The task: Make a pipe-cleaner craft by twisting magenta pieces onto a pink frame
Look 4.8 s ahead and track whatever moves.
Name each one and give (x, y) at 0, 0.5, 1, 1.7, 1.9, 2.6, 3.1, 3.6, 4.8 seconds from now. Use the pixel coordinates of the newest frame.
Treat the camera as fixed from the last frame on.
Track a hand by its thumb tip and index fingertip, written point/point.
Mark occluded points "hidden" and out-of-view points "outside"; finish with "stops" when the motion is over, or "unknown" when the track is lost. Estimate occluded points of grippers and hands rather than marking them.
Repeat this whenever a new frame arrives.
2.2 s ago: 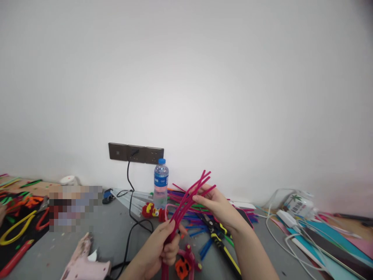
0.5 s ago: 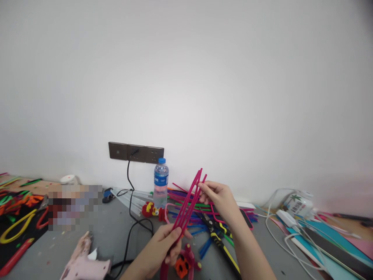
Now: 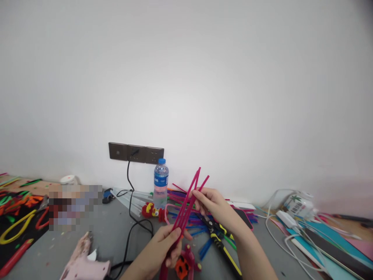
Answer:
left hand: (182, 227)/(189, 238) (182, 229)/(189, 242) (182, 228)/(189, 241) (180, 222)/(187, 231) (182, 225)/(189, 235) (182, 225)/(189, 241) (183, 227)/(189, 247) (182, 228)/(185, 249) (179, 226)/(186, 237)
right hand: (192, 190)/(193, 204) (199, 183)/(200, 204) (196, 187)/(191, 202) (194, 189)/(193, 195) (193, 189)/(189, 192) (189, 190)/(192, 199) (193, 186)/(185, 194) (192, 188)/(193, 198) (192, 184)/(190, 189)

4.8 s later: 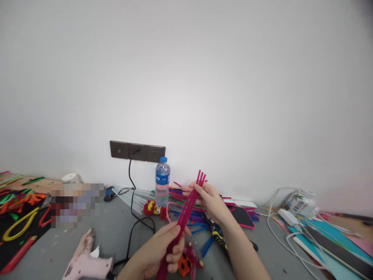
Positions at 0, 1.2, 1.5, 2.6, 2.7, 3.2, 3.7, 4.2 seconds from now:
first bunch of magenta pipe cleaners: (182, 222) (176, 215) (176, 206) (165, 220) (165, 220) (164, 219) (164, 218) (170, 219)
left hand: (182, 225)/(188, 235) (174, 220)/(173, 231) (170, 214)/(170, 229) (166, 206)/(168, 212) (165, 206)/(168, 212) (164, 204)/(164, 223) (163, 205)/(163, 221) (173, 215)/(172, 233)
right hand: (194, 183)/(192, 187) (189, 212)/(179, 211) (181, 206)/(186, 210) (165, 202)/(165, 203) (165, 203)/(165, 203) (165, 204)/(163, 203) (167, 201)/(168, 210) (175, 202)/(171, 213)

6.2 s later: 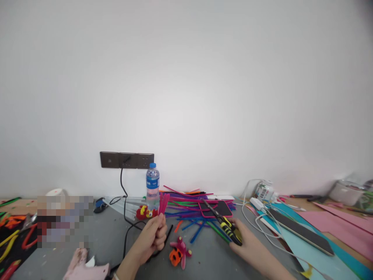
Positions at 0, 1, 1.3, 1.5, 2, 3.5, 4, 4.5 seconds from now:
first bunch of magenta pipe cleaners: (161, 212) (169, 217) (172, 220) (173, 221) (174, 225) (172, 225) (172, 228) (173, 229)
yellow and black pliers: hidden (201, 230) (203, 228) (204, 229) (200, 226) (207, 220) (205, 227) (200, 220)
left hand: (163, 213)/(160, 227) (169, 218)/(164, 234) (172, 223)/(166, 238) (173, 224)/(167, 240) (176, 229)/(169, 244) (167, 233)/(171, 221) (164, 234)/(171, 227) (165, 236)/(171, 232)

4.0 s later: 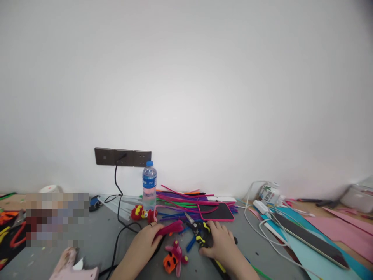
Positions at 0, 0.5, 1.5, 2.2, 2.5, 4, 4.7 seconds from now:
first bunch of magenta pipe cleaners: (167, 230) (168, 233) (168, 231) (168, 231) (168, 231) (147, 233) (147, 233)
second bunch of magenta pipe cleaners: (187, 198) (187, 198) (187, 198) (181, 192) (182, 194) (151, 221) (138, 235)
yellow and black pliers: (201, 235) (194, 229) stops
left hand: (159, 237)/(167, 229) (160, 239)/(167, 235) (160, 242)/(167, 238) (160, 241)/(167, 237) (160, 242)/(167, 237) (145, 209)/(149, 215) (122, 203)/(123, 209)
right hand: (206, 252)/(205, 226) (196, 212)/(190, 206) (194, 201)/(189, 192) (194, 201)/(191, 193) (196, 204)/(191, 202) (159, 238)/(162, 252) (156, 271)/(158, 271)

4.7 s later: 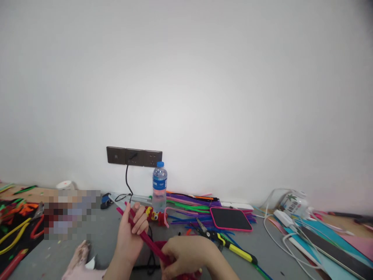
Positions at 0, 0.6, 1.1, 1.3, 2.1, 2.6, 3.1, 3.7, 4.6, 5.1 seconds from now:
second bunch of magenta pipe cleaners: (155, 248) (160, 229) (159, 237) (162, 234) (174, 222) (177, 232) (177, 230) (182, 228) (171, 213) (166, 217)
left hand: (133, 204)/(134, 211) (100, 211)/(115, 219) (124, 202)/(134, 216) (142, 204)/(142, 227) (145, 205)/(155, 206) (140, 203)/(144, 204) (141, 204)/(148, 203) (182, 245)/(186, 225) (167, 222)/(167, 217) (163, 219)/(161, 212)
right hand: outside (176, 238)/(184, 251) (183, 258)/(177, 253) (177, 249)/(172, 248) (183, 221)/(185, 235) (192, 236)/(193, 246) (193, 236)/(190, 247) (194, 230)/(191, 240) (174, 209)/(182, 221) (176, 193)/(173, 210)

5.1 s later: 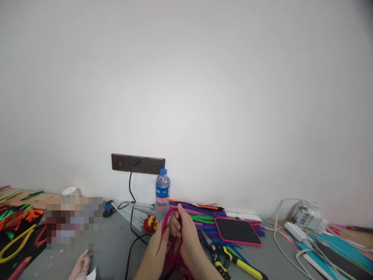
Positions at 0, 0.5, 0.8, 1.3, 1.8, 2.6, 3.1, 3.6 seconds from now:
second bunch of magenta pipe cleaners: (170, 227) (171, 234) (171, 238) (172, 237) (177, 243) (178, 237) (179, 241) (175, 233)
left hand: (167, 230)/(164, 221) (172, 229)/(173, 222) (180, 233)/(187, 243) (179, 236)/(181, 255) (185, 258)/(185, 261) (181, 241)/(184, 261) (184, 248)/(184, 257) (177, 237)/(178, 247)
right hand: (179, 202)/(177, 220) (178, 207)/(177, 222) (173, 212)/(173, 227) (174, 207)/(175, 221) (175, 224)/(171, 253) (169, 217)/(164, 224) (168, 224)/(161, 224) unknown

